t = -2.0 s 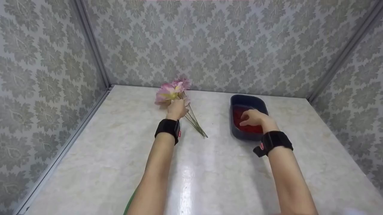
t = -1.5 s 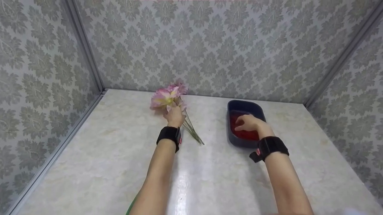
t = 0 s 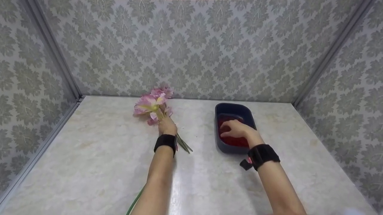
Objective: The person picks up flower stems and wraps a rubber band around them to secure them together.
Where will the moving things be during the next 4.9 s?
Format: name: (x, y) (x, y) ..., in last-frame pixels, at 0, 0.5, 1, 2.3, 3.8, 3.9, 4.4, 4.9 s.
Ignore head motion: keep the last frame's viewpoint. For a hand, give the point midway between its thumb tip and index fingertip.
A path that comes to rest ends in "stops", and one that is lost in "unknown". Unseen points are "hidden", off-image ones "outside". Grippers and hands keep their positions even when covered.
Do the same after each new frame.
bunch of pink flowers: (158, 112) (159, 111) (159, 111) (171, 97) (175, 101) (173, 100) (170, 102) (171, 104)
left hand: (167, 121) (164, 121) (164, 122) (177, 116) (187, 121) (187, 120) (189, 119) (185, 118)
right hand: (217, 131) (216, 132) (216, 133) (201, 131) (189, 139) (190, 138) (197, 136) (195, 140)

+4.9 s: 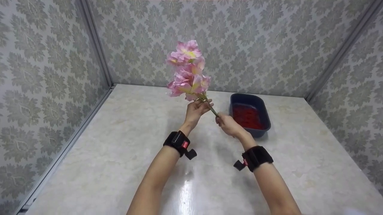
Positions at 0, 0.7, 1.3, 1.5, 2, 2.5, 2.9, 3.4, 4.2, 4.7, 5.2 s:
bunch of pink flowers: (195, 87) (190, 91) (189, 91) (189, 89) (186, 88) (185, 87) (184, 86) (182, 87) (180, 87) (176, 89) (173, 86)
left hand: (205, 100) (204, 104) (202, 105) (203, 103) (201, 100) (199, 98) (198, 98) (196, 99) (194, 99) (191, 100) (189, 97)
right hand: (213, 120) (214, 124) (211, 123) (211, 122) (209, 118) (226, 109) (239, 115) (242, 122) (244, 124) (247, 121) (243, 114)

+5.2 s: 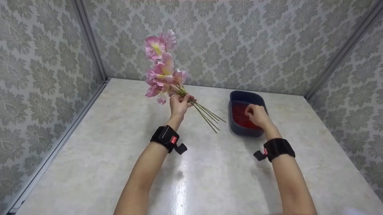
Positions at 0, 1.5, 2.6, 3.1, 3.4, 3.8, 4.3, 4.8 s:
bunch of pink flowers: (171, 82) (171, 88) (191, 96) (197, 97) (191, 96) (184, 94) (176, 93) (165, 92)
red rubber band: (248, 115) (223, 125) (217, 119) (220, 121) (218, 123) (214, 121) (209, 116) (199, 116)
left hand: (187, 95) (186, 100) (203, 110) (208, 112) (206, 110) (199, 106) (195, 99) (186, 96)
right hand: (243, 113) (222, 123) (215, 112) (217, 116) (216, 122) (212, 124) (202, 124) (192, 127)

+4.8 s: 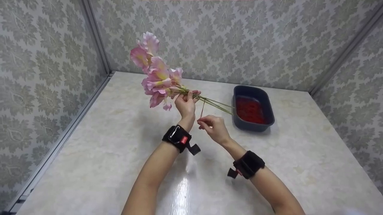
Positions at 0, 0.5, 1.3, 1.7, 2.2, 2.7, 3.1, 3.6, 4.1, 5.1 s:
bunch of pink flowers: (169, 85) (174, 81) (189, 80) (188, 75) (177, 75) (171, 76) (176, 72) (188, 74) (191, 78) (177, 80)
red rubber band: (202, 109) (208, 105) (224, 102) (221, 103) (212, 104) (204, 106) (206, 104) (217, 102) (223, 103) (213, 104)
left hand: (190, 90) (191, 92) (204, 95) (206, 88) (198, 85) (192, 85) (195, 86) (202, 92) (205, 94) (197, 87)
right hand: (195, 121) (210, 106) (228, 92) (220, 100) (204, 113) (197, 121) (204, 113) (222, 95) (227, 93) (203, 113)

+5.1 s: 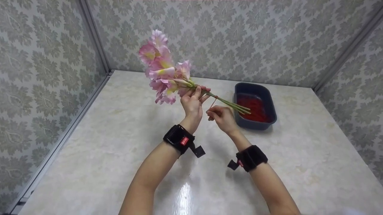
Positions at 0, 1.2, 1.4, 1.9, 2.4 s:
bunch of pink flowers: (176, 79) (182, 75) (184, 73) (184, 72) hidden
red rubber band: (213, 103) (213, 103) (217, 104) (218, 110) hidden
right hand: (204, 112) (213, 104) (219, 101) (224, 109) unknown

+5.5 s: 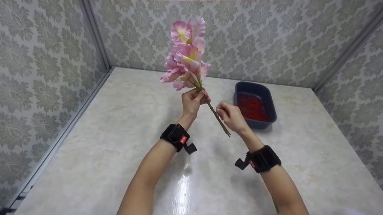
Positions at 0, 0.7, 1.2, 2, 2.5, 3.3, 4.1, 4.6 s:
bunch of pink flowers: (192, 73) (195, 73) (200, 75) (196, 75) (194, 77) (193, 80) (196, 87) (198, 94)
red rubber band: (216, 113) (218, 112) (217, 107) (216, 111) (214, 111) (208, 112) (200, 115) (199, 118)
left hand: (203, 90) (206, 92) (211, 95) (207, 93) (205, 93) (199, 92) (197, 98) (195, 101)
right hand: (215, 111) (217, 109) (216, 104) (215, 110) (212, 111) (232, 101) (245, 105) (244, 109)

